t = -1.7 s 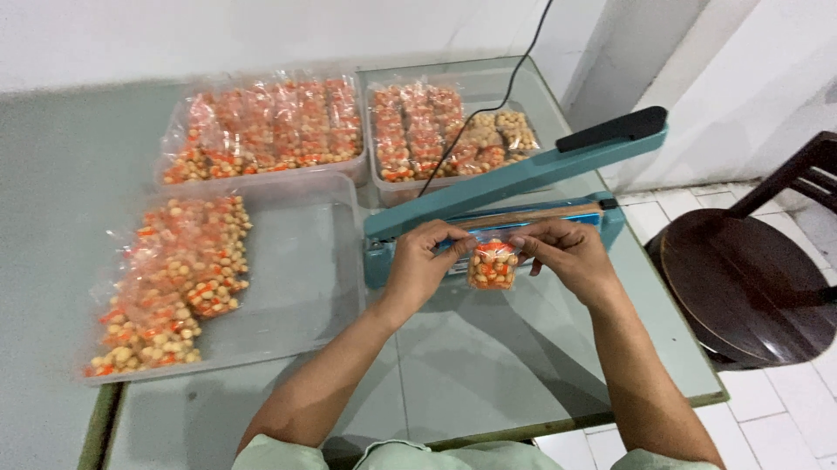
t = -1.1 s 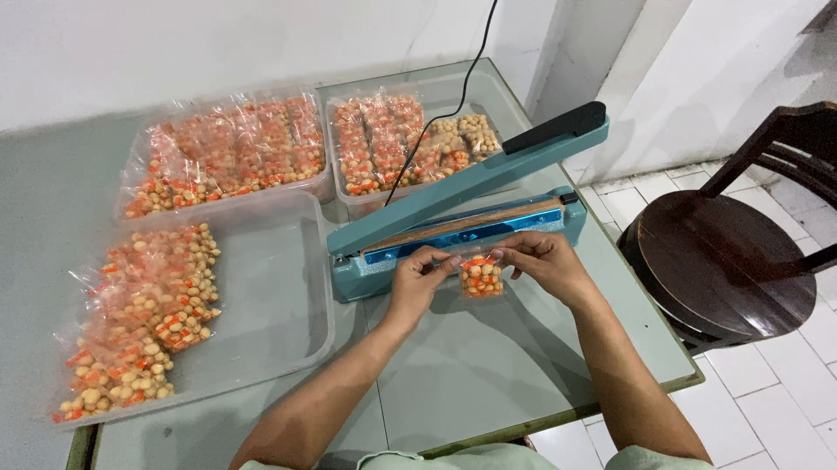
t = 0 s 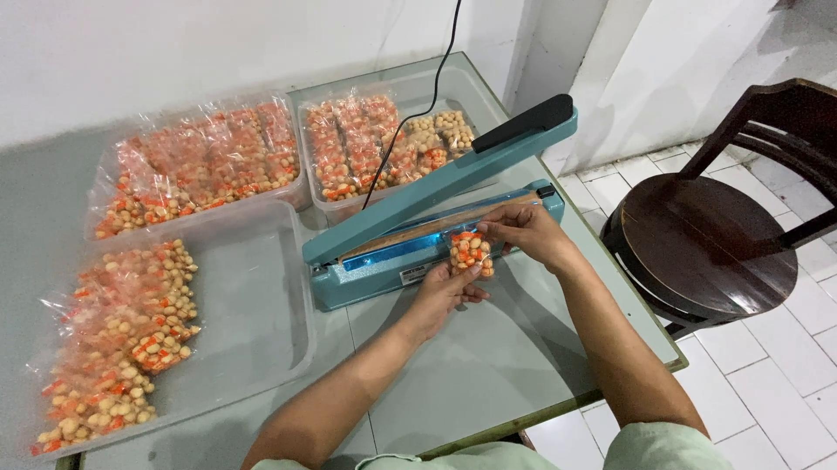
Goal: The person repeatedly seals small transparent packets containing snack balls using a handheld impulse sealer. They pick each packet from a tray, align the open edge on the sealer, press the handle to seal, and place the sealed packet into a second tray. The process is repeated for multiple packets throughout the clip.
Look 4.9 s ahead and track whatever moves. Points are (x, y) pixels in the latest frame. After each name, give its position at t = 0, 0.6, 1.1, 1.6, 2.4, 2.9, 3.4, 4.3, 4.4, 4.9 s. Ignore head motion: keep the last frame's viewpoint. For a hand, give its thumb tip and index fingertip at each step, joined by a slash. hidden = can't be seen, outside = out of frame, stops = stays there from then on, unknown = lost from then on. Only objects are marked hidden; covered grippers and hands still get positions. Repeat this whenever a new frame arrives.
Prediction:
teal impulse sealer with black handle: (443, 187) (443, 187) (443, 187) (443, 187) (437, 207) (437, 210) (437, 214) stops
left hand: (481, 267)/(474, 265) (480, 257)/(472, 254) (479, 251)/(473, 255) (474, 250)/(479, 249) (476, 245)/(473, 253) (474, 242)/(471, 252) (474, 242)/(473, 253) (475, 257)/(464, 261) (468, 262)/(451, 263) (482, 247)/(472, 218)
right hand: (483, 228)/(481, 223) (481, 213)/(479, 213) (515, 176)/(509, 176) (589, 47)/(592, 57) (506, 139)/(514, 131) (507, 145)/(512, 138) (506, 149)/(511, 144) (505, 150)/(513, 152) (505, 150)/(513, 153) (508, 153)/(513, 160)

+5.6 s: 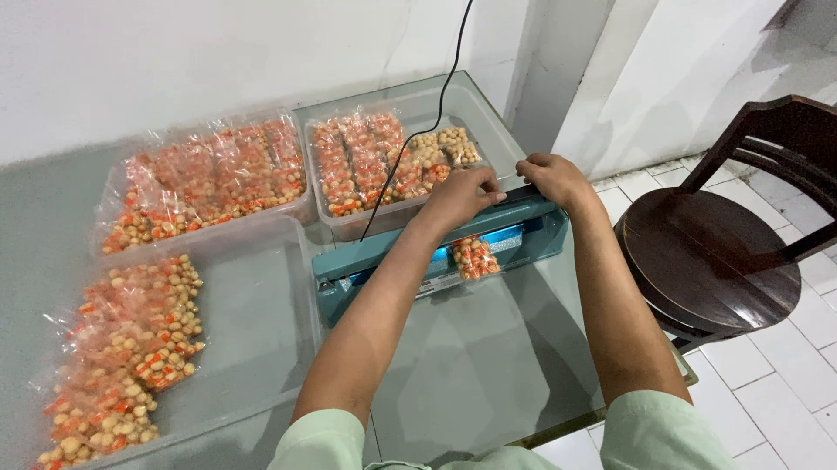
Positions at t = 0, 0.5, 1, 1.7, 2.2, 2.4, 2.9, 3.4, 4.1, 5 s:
small clear packet of snack balls: (475, 257) (475, 257) (475, 257) (477, 254) (475, 250) (477, 252) (480, 251) (480, 252) (488, 257) (358, 259)
teal impulse sealer with black handle: (442, 228) (442, 229) (442, 229) (448, 221) (449, 199) (454, 192) stops
left hand: (501, 196)/(499, 196) (500, 196)/(487, 197) (501, 193)/(481, 190) (480, 262)/(474, 271) (473, 268)/(478, 266) (473, 266)/(481, 266) (481, 259)/(481, 272) (479, 258)/(482, 271) (494, 273)/(492, 271) (361, 288)/(351, 247)
right hand: (513, 166)/(517, 171) (513, 163)/(517, 168) (516, 162)/(518, 167) (527, 147)/(534, 146) (518, 77)/(522, 78) (550, 73)/(547, 75) (481, 210)/(484, 212) (475, 217)/(474, 214) (484, 221)/(477, 218) (371, 237)/(363, 229)

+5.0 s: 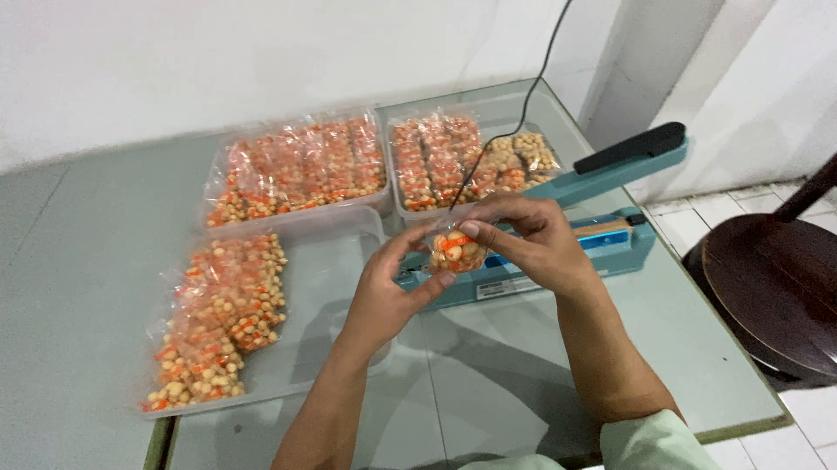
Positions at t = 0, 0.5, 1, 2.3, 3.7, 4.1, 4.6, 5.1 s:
small clear packet of snack balls: (455, 249) (416, 251) (412, 253) (406, 251) (408, 250) (409, 262) (425, 275) (436, 273)
left hand: (455, 277)/(444, 238) (405, 234)/(408, 233) (400, 235)/(403, 235) (392, 231)/(395, 231) (390, 235)/(389, 231) (407, 243)/(406, 239) (419, 251)/(418, 246) (427, 253)/(424, 252)
right hand: (468, 230)/(461, 222) (427, 241)/(420, 230) (425, 240)/(418, 230) (429, 232)/(421, 224) (434, 231)/(427, 225) (419, 253)/(411, 244) (427, 261)/(418, 257) (434, 266)/(427, 262)

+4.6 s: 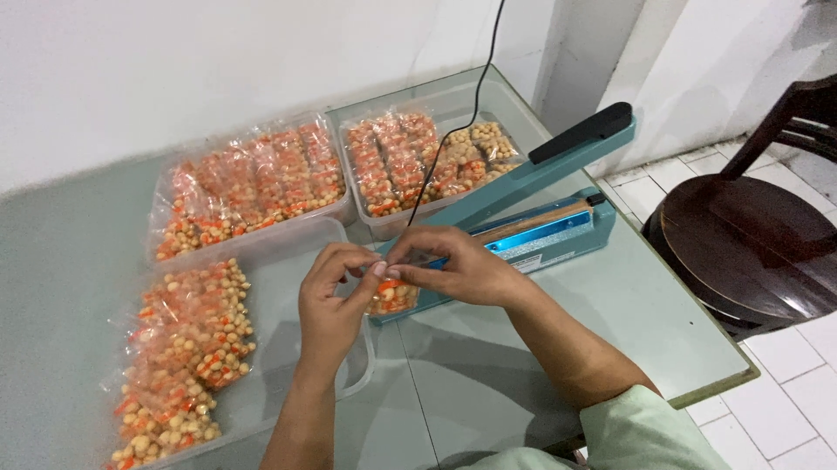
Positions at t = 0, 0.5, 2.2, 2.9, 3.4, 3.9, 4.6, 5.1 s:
small clear packet of snack balls: (392, 292) (398, 290) (454, 135) stops
small clear packet of snack balls: hidden hidden hidden hidden hidden (162, 398) (102, 445) (300, 328)
right hand: (393, 277)/(383, 274) (401, 281)/(393, 278) (465, 124)/(470, 118) (612, 91)/(588, 84) (399, 143)/(391, 141) (146, 392)/(135, 386) (107, 434)/(123, 434) (319, 294)/(323, 304)

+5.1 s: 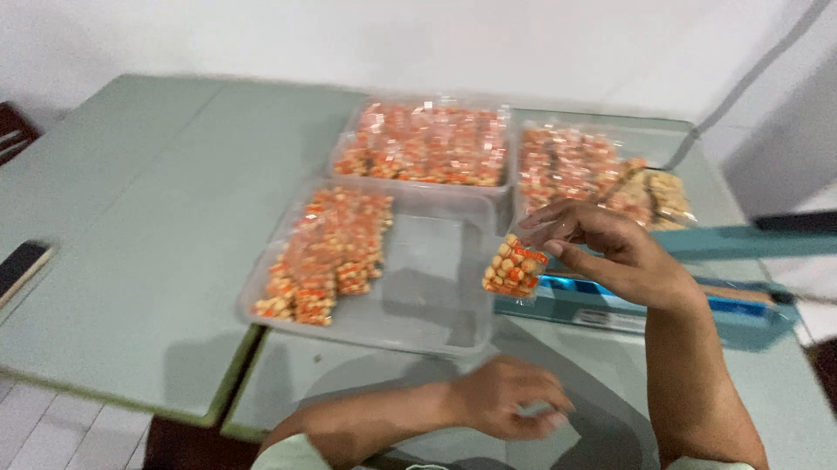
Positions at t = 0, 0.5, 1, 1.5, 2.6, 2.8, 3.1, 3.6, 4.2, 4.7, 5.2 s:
small clear packet of snack balls: (515, 266) (632, 281) (624, 267) (598, 253) (583, 247) (585, 245) (585, 246) (594, 245) (597, 256) (602, 256) (599, 248)
left hand: (560, 419)/(567, 410) (657, 301)/(651, 260) (613, 244)/(619, 248) (592, 236)/(598, 238) (581, 226)/(586, 223) (580, 224)/(587, 221) (583, 225)/(589, 220) (592, 224)/(602, 220) (604, 242)/(617, 230) (608, 249)/(606, 232) (591, 233)/(584, 234)
right hand: (555, 244)/(549, 256) (674, 280)/(668, 278) (649, 250)/(667, 219) (582, 276)/(575, 239) (575, 270)/(566, 252) (576, 268)/(569, 247) (576, 276)/(576, 233) (599, 259)/(590, 225) (605, 250)/(594, 232) (615, 242)/(605, 231) (613, 243)/(609, 222)

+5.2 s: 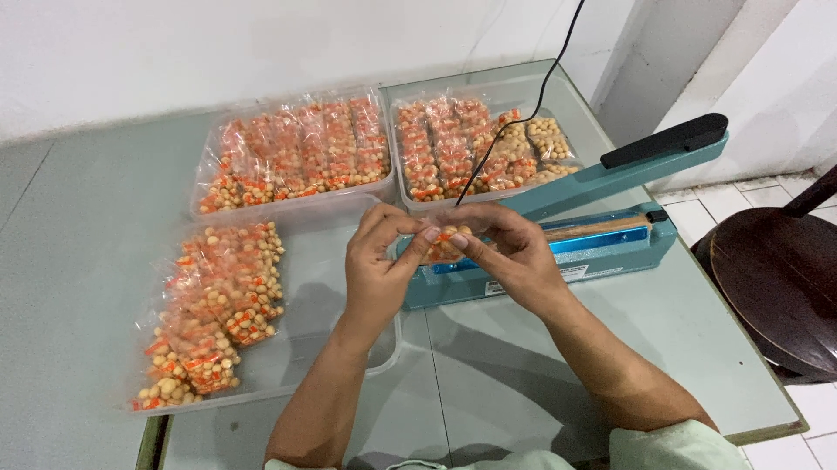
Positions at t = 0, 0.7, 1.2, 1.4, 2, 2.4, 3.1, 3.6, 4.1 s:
small clear packet of snack balls: (446, 243) (445, 246) (448, 247) (452, 246) (447, 247) (445, 247) (496, 280) (569, 273) (570, 276)
left hand: (435, 228)/(431, 230) (435, 227)/(431, 231) (431, 227)/(426, 234) (428, 225)/(427, 236) (429, 226)/(428, 236) (423, 225)/(422, 234) (472, 263)/(472, 269) (567, 300)/(550, 248) (574, 303)/(562, 282)
right hand: (452, 236)/(443, 215) (460, 232)/(452, 223) (474, 219)/(464, 213) (478, 221)/(467, 212) (489, 223)/(480, 217) (510, 220)/(497, 202) (518, 254)/(514, 249) (599, 259)/(593, 252) (603, 247)/(594, 240)

